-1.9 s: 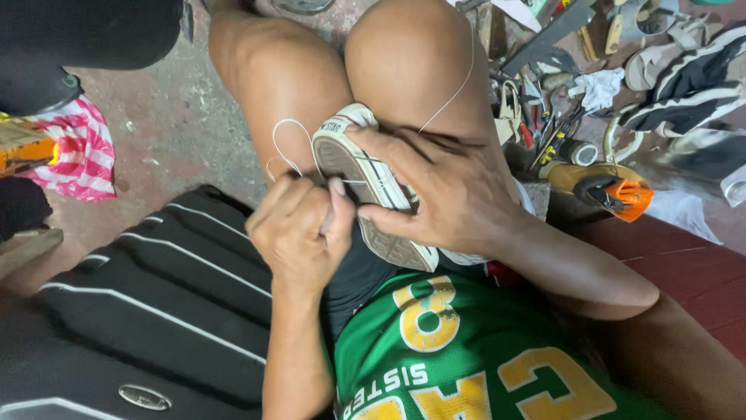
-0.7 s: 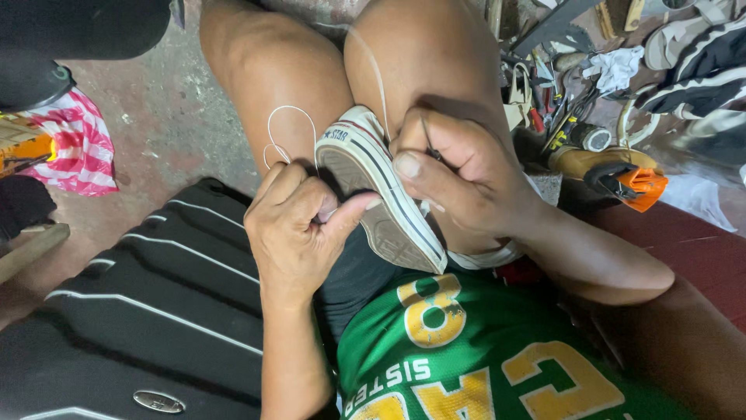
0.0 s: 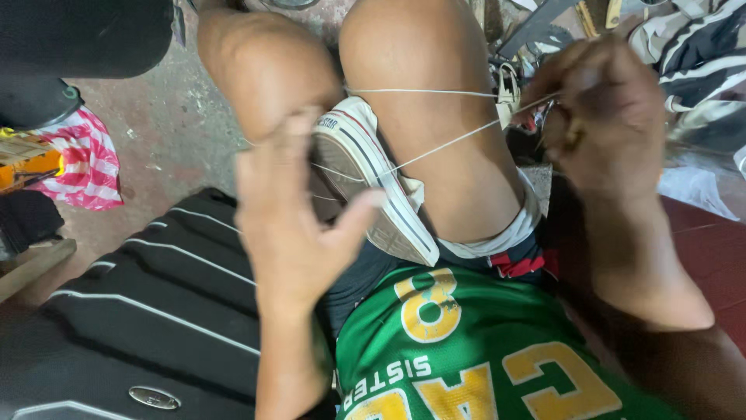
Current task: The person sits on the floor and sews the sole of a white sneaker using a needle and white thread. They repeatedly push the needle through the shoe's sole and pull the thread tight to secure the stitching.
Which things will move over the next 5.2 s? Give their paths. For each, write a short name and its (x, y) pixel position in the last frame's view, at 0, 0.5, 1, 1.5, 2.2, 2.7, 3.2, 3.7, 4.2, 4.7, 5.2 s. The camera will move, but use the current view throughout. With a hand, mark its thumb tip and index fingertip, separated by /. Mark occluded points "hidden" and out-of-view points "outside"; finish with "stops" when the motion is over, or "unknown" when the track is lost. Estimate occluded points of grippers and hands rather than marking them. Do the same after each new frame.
white sneaker: (375, 183) (396, 192) (400, 192) (392, 188) (384, 197) (382, 196) (385, 195) (385, 195) (387, 192) (386, 188) (381, 187)
wooden-handled stitching awl: (568, 131) hidden hidden hidden (454, 170) (436, 168) (457, 159) (458, 162) (416, 169) (396, 172) (428, 162)
white thread: (437, 148) (445, 159) (444, 158) (444, 158) (444, 158) (444, 158) (444, 158) (352, 207) (373, 188) (374, 185) (384, 180)
left hand: (376, 195)/(300, 123) (404, 216)/(365, 124) (382, 211)/(372, 124) (387, 201)/(368, 116) (387, 207)/(366, 122) (388, 207)/(343, 118) (189, 205)/(144, 183) (308, 232)/(306, 231) (352, 180)/(356, 169) (360, 184)/(343, 165) (405, 188)/(341, 162)
right hand: (577, 85)/(577, 97) (513, 181)/(501, 167) (443, 213)/(408, 191) (441, 204)/(414, 173) (422, 181)/(417, 172) (403, 176)/(415, 171) (422, 167)/(433, 165) (423, 176)/(422, 168) (417, 174)/(413, 163) (402, 183)/(418, 165) (416, 182)/(466, 163)

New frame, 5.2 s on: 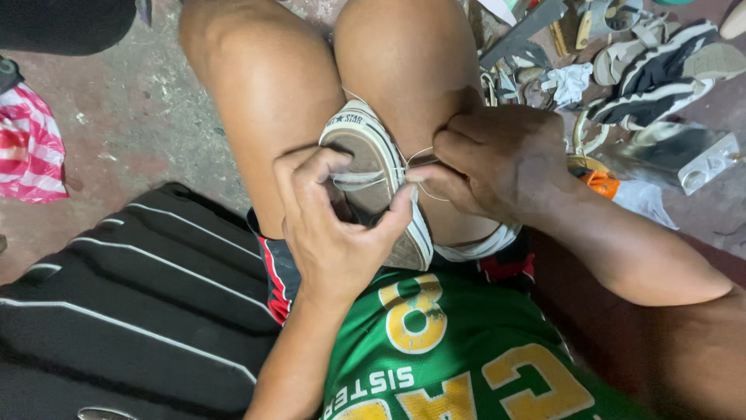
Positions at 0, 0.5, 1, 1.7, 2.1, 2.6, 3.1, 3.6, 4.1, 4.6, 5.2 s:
white sneaker: (378, 184) (395, 182) (387, 177) (385, 176) (390, 180) (396, 181) (379, 186) stops
wooden-handled stitching awl: (424, 161) (501, 161) (449, 177) (402, 192) (417, 188) (436, 183) (440, 170) (417, 166) (412, 169) (419, 168) (424, 161)
white thread: (379, 178) (442, 157) (382, 168) (378, 168) (423, 122) (403, 142) (373, 173) (360, 177) (355, 179) (328, 173) (357, 173)
left hand: (403, 186)/(341, 156) (434, 190)/(410, 146) (339, 174)/(324, 142) (429, 199)/(398, 97) (435, 211)/(377, 87) (360, 203)/(366, 151) (357, 185)/(342, 178) (277, 217)/(299, 223) (350, 199)/(287, 224) (255, 186)/(194, 146) (343, 171)/(321, 206)
right hand: (412, 182)/(462, 163) (465, 166)/(522, 162) (422, 188)/(415, 122) (404, 178)/(407, 175) (688, 11)/(699, 23) (439, 170)/(423, 136) (401, 198)/(396, 136) (369, 194)/(363, 127) (368, 197)/(359, 133) (373, 199)/(376, 110) (369, 214)/(366, 113)

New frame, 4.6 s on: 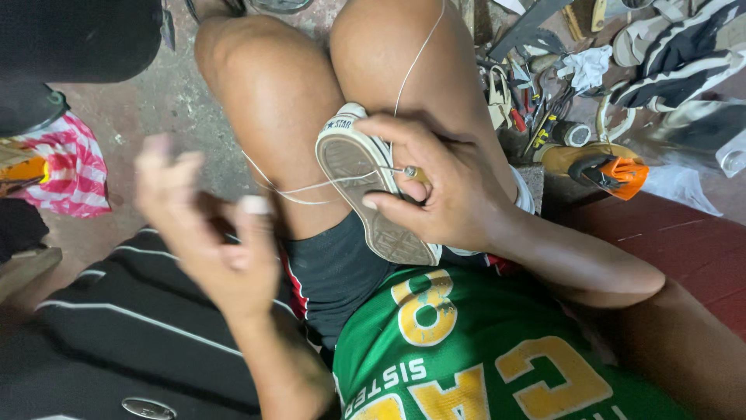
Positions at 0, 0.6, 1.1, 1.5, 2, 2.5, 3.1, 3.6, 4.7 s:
white sneaker: (375, 187) (375, 191) (377, 187) (382, 189) (388, 194) (389, 190) (388, 194) (386, 193) (385, 199)
wooden-handled stitching awl: (413, 174) (419, 166) (424, 160) (495, 144) (460, 117) (566, 125) hidden hidden (444, 163)
white thread: (326, 183) (353, 181) (358, 181) (422, 153) (401, 185) (438, 158) (354, 178) stops
left hand: (257, 199)/(198, 166) (341, 180)/(321, 215) (275, 191)/(291, 206) (365, 189)/(336, 182) (376, 201)/(333, 204) (305, 180)/(250, 134) (392, 209)/(347, 129) (395, 208)/(343, 127) (386, 199)/(348, 126)
right hand: (371, 205)/(367, 120) (368, 220)/(358, 123) (403, 202)/(406, 150) (474, 112)/(475, 143) (420, 136)/(444, 165) (605, 68)/(550, 95) (424, 200)/(392, 180) (424, 199)/(391, 179) (413, 174)/(404, 171)

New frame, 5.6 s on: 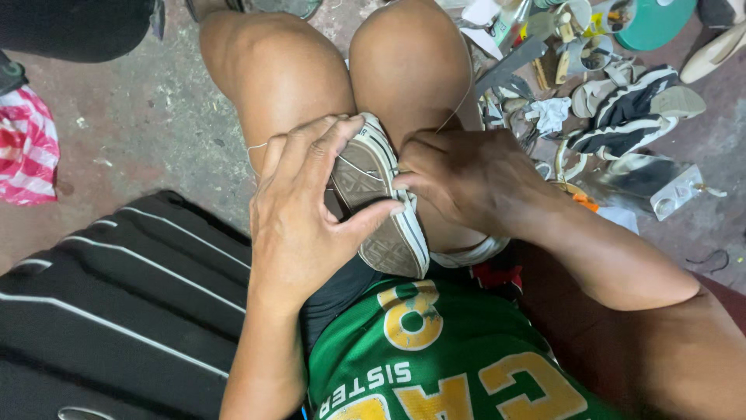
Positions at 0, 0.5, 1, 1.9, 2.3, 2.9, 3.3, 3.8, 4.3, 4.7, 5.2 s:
wooden-handled stitching awl: (421, 168) (406, 168) (403, 166) (423, 168) (406, 180) (439, 152) (444, 161) (450, 172) (456, 182) (439, 178) (451, 177)
white thread: (361, 171) (361, 171) (361, 171) (361, 171) (361, 171) (361, 171) (361, 171) (361, 171) (361, 171) (361, 171) (338, 197)
left hand: (397, 208)/(358, 117) (396, 207)/(359, 116) (401, 208)/(360, 118) (398, 197)/(354, 122) (398, 201)/(355, 117) (393, 210)/(350, 130) (397, 212)/(354, 137) (402, 208)/(362, 128) (394, 214)/(362, 133) (396, 211)/(363, 126) (276, 205)/(269, 205)
right hand: (399, 189)/(416, 175) (395, 186)/(425, 166) (395, 186)/(435, 169) (394, 175)/(416, 166) (393, 194)/(410, 177) (458, 168)/(457, 154) (434, 208)/(402, 184) (442, 219)/(413, 182) (424, 190)/(415, 183) (405, 186)/(421, 182) (415, 179)/(423, 178)

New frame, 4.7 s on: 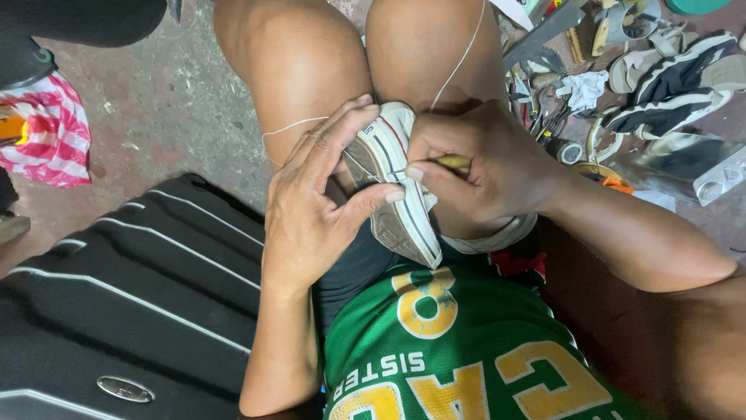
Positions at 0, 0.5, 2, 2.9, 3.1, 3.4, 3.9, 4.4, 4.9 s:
white sneaker: (393, 186) (389, 185) (396, 174) (394, 178) (404, 171) stops
wooden-handled stitching awl: (449, 162) (461, 161) (415, 153) (537, 127) (517, 149) (494, 151) (454, 155) (509, 154) (510, 143)
white thread: (443, 91) (345, 183) (382, 166) (438, 135) (436, 133) (439, 140) (387, 157) (403, 150) (406, 154)
left hand: (403, 196)/(369, 107) (282, 190)/(275, 190) (364, 170)/(357, 155) (411, 170)/(358, 129) (421, 178)/(383, 131) (446, 163)/(443, 131) (359, 154)/(344, 125) (344, 132)/(341, 115) (337, 161)/(331, 138)
right hand: (413, 170)/(430, 166) (423, 164)/(432, 162) (417, 164)/(419, 149) (485, 117)/(525, 116) (477, 152)/(524, 148) (463, 169)/(519, 160) (430, 173)/(432, 147) (469, 168)/(476, 155) (473, 157)/(477, 148)

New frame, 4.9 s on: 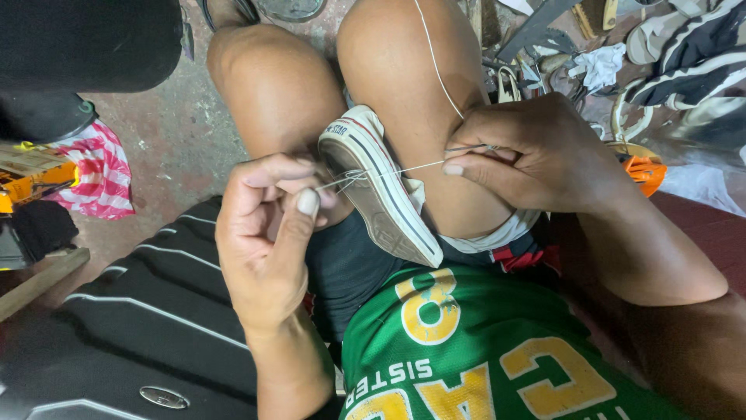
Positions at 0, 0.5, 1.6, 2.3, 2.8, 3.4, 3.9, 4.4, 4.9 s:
white sneaker: (380, 188) (386, 190) (369, 196) (370, 197) (370, 198) (376, 191) (369, 192) (371, 202) (379, 190)
wooden-handled stitching awl: (490, 148) (450, 179) (454, 162) (410, 171) (412, 173) (407, 163) (408, 170) (415, 168) (422, 166)
white thread: (379, 174) (416, 110) (391, 174) (349, 183) (358, 184) (335, 187) (319, 172) (294, 155) (346, 180)
left hand: (311, 190)/(302, 170) (414, 199)/(360, 100) (314, 203)/(290, 151) (311, 218)/(310, 234) (335, 205)/(330, 205) (312, 211)/(264, 245) (328, 194)/(283, 155) (344, 180)/(323, 211) (288, 181)/(294, 196)
right hand: (454, 166)/(457, 157) (413, 193)/(418, 181) (450, 171)/(417, 128) (374, 200)/(358, 147) (372, 199)/(354, 151) (360, 192)/(348, 146) (369, 212)/(362, 107) (360, 225)/(337, 120) (394, 190)/(415, 172)

